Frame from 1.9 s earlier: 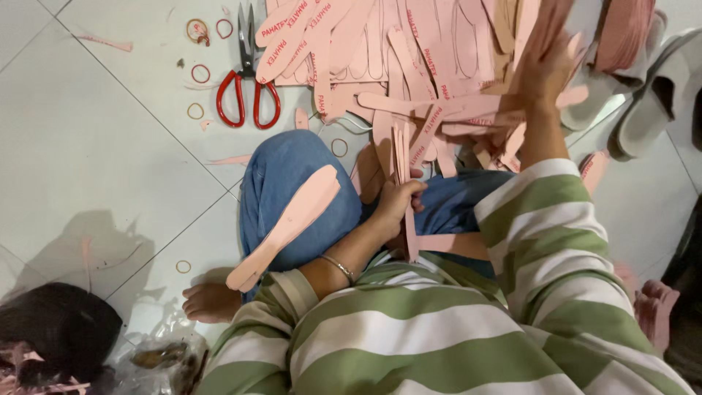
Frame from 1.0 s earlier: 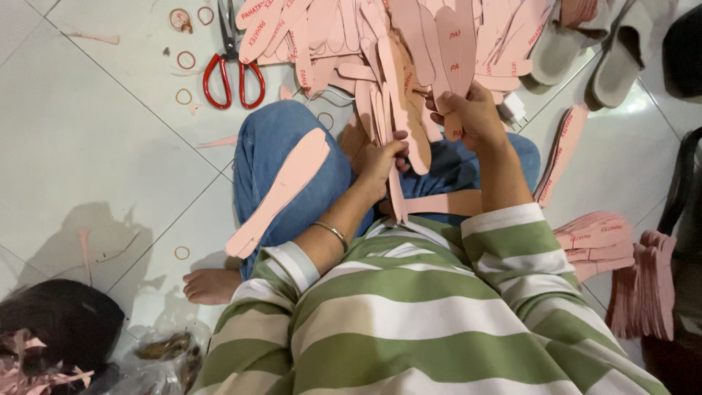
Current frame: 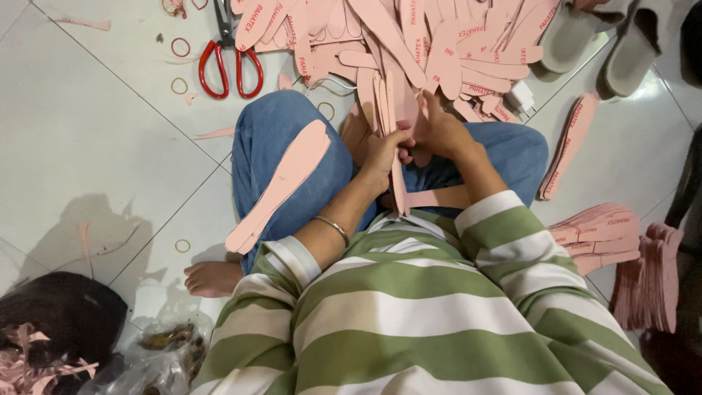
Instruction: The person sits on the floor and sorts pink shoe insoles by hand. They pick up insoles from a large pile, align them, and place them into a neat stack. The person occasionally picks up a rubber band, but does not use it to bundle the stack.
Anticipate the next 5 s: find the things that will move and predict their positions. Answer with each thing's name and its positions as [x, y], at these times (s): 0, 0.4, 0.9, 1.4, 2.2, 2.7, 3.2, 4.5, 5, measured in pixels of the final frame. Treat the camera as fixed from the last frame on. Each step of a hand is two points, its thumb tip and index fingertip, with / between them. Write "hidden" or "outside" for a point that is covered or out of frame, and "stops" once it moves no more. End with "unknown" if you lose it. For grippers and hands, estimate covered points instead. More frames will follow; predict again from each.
bundle of pink insoles: [392, 143] [391, 143] [390, 145] [383, 142] [401, 119] [408, 126] [399, 170] [432, 134] [426, 134]
thin stack of pink insoles: [280, 187] [280, 187] [280, 187] [280, 187] [280, 187] [272, 184] [374, 99] [479, 120] [469, 116]
loose handful of pink insoles: [404, 93] [385, 60] [385, 60] hidden hidden hidden hidden hidden hidden
left hand: [407, 132]/[409, 126] [406, 132]/[408, 128] [405, 134]/[404, 129] [395, 126]/[392, 118] [423, 123]/[423, 127] [423, 127]/[422, 124] [409, 133]/[410, 123] [461, 149]/[457, 130] [448, 143]/[449, 136]
right hand: [411, 137]/[427, 97] [409, 99]/[415, 80] [400, 54]/[411, 31] [392, 69]/[398, 51] [349, 182]/[323, 151] [318, 192]/[290, 154] [406, 145]/[409, 122] [480, 146]/[520, 121] [469, 145]/[470, 138]

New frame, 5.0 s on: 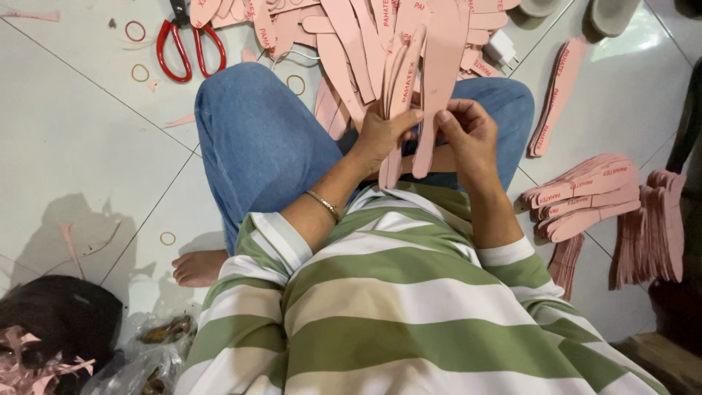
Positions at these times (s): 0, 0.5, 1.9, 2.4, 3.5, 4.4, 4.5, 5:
bundle of pink insoles: [398, 108] [389, 106] [399, 105] [413, 160] [362, 88] [365, 92] [363, 94] [373, 96]
thin stack of pink insoles: [438, 82] [431, 79] [449, 95] [503, 128] [499, 136] stops
single pink insole: [442, 160] [442, 160] [442, 160] hidden [434, 65] hidden hidden hidden
left hand: [421, 113]/[421, 107] [413, 107]/[413, 97] [421, 116]/[421, 106] [419, 174]/[422, 149] [348, 49]/[386, 51] [379, 80]/[358, 57] [378, 72]/[369, 64] [386, 78]/[384, 52]
right hand: [442, 112]/[443, 106] [450, 112]/[454, 101] [453, 110]/[453, 99] [508, 137]/[521, 128] [438, 96]/[440, 74] [378, 161]/[390, 134] [375, 166]/[385, 133] [384, 161]/[389, 138]

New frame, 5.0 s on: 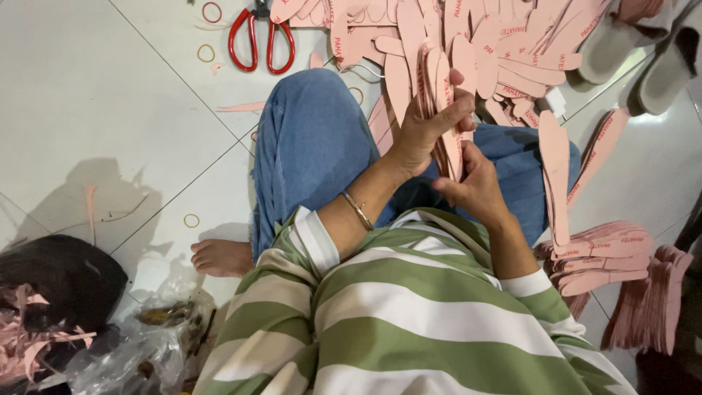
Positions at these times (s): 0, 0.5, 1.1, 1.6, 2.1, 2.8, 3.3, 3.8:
bundle of pink insoles: [442, 113] [476, 106] [460, 105] [463, 121] [454, 118] [451, 120] [446, 114] [458, 104]
pink insole with red lettering: hidden [492, 91] [515, 101] [505, 151] [494, 134] [480, 137] [478, 127] [483, 137]
left hand: [467, 99]/[465, 73] [478, 121]/[500, 120] [470, 115]/[472, 107] [477, 136]/[482, 125] [473, 129]/[476, 116] [470, 120]/[472, 106] [464, 119]/[463, 110] [463, 113]/[465, 102]
right hand: [436, 178]/[443, 156] [466, 146]/[485, 138] [521, 144]/[533, 136] [515, 145]/[514, 146] [509, 148]/[507, 129] [498, 152]/[500, 126] [467, 168]/[494, 125] [499, 157]/[498, 122]

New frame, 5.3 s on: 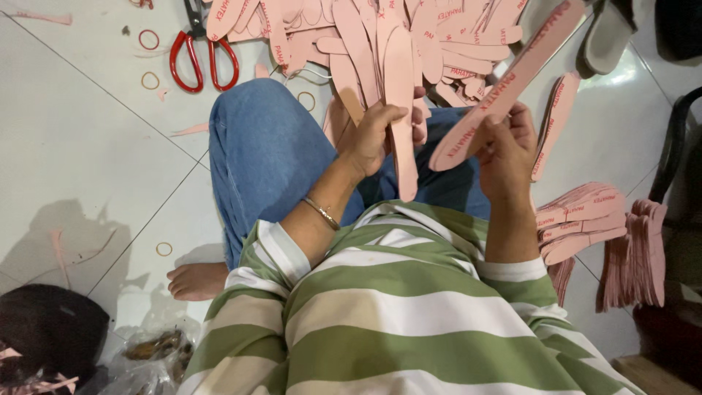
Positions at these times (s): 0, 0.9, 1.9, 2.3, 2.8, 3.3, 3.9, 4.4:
bundle of pink insoles: [399, 108] [428, 94] [400, 97] [394, 115] [419, 164] [435, 148] [332, 84] [389, 95]
pink insole with red lettering: [507, 86] [477, 124] hidden hidden hidden hidden hidden hidden
left hand: [401, 109]/[420, 95] [383, 88]/[444, 137] [408, 104]/[418, 87] [414, 103]/[414, 95] [449, 166]/[454, 148] [453, 175]/[455, 168] [358, 61]/[356, 75] [405, 84]/[403, 93]
right hand: [494, 113]/[499, 101] [480, 146]/[478, 140] [403, 165]/[430, 98] [388, 187]/[410, 120] [454, 149]/[443, 92] [464, 109]/[485, 59] [369, 123]/[386, 84] [421, 133]/[396, 100]

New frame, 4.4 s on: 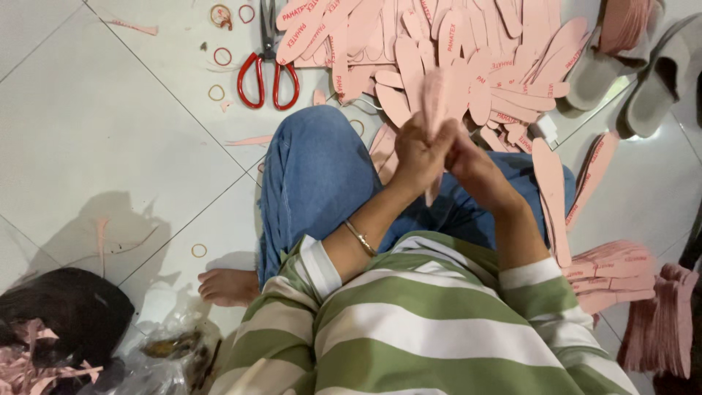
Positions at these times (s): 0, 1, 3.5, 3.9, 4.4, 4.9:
bundle of pink insoles: [434, 132] [478, 216] [466, 245] [462, 224] [470, 215] [464, 218]
loose bunch of pink insoles: hidden outside outside outside [443, 102] [461, 93]
left hand: [454, 124]/[447, 131] [358, 43]/[301, 2] outside outside [429, 121]/[412, 99] [349, 38]/outside
right hand: [460, 170]/[439, 136] [496, 227]/[467, 223] [491, 247]/[449, 250] [482, 230]/[450, 232] [487, 226]/[458, 217] [481, 230]/[448, 223]

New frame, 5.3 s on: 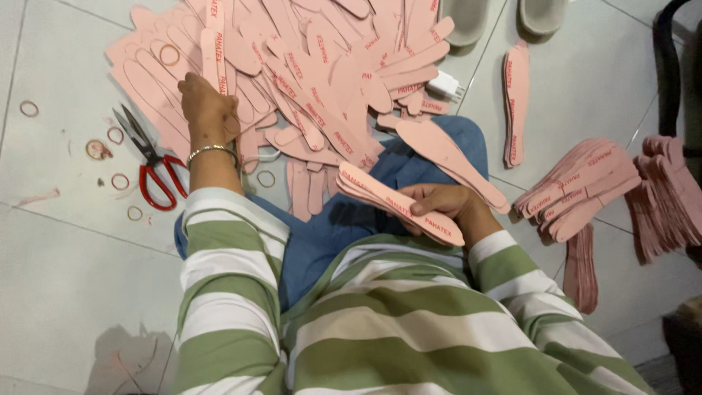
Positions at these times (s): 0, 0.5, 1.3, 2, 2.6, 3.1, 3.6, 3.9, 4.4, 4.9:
bundle of pink insoles: [399, 204] [407, 191] [356, 168] [354, 158] [351, 155] [349, 159] [346, 155] [346, 154] [345, 156] [344, 150]
few pink insoles with red lettering: [216, 60] [257, 95] hidden hidden hidden hidden hidden hidden hidden hidden
pink insole with red lettering: hidden hidden hidden [379, 158] [461, 146] [449, 162] [445, 157] [419, 144] [399, 155] [400, 145]
left hand: [235, 102]/[198, 85] [251, 132]/[225, 113] [358, 165]/[371, 152] [366, 168]/[374, 156] [358, 166]/[357, 152] [353, 165]/[355, 153] [352, 167]/[354, 155] [357, 167]/[356, 155] [361, 170]/[358, 156] [354, 162]/[361, 155]
right hand: [415, 212]/[389, 213] [423, 203]/[399, 198] [367, 201]/[383, 168] [376, 190]/[393, 174] [450, 153]/[425, 157] [433, 164]/[393, 167] [431, 171]/[389, 185] [422, 167]/[388, 164] [404, 169]/[382, 161] [404, 177]/[399, 162]

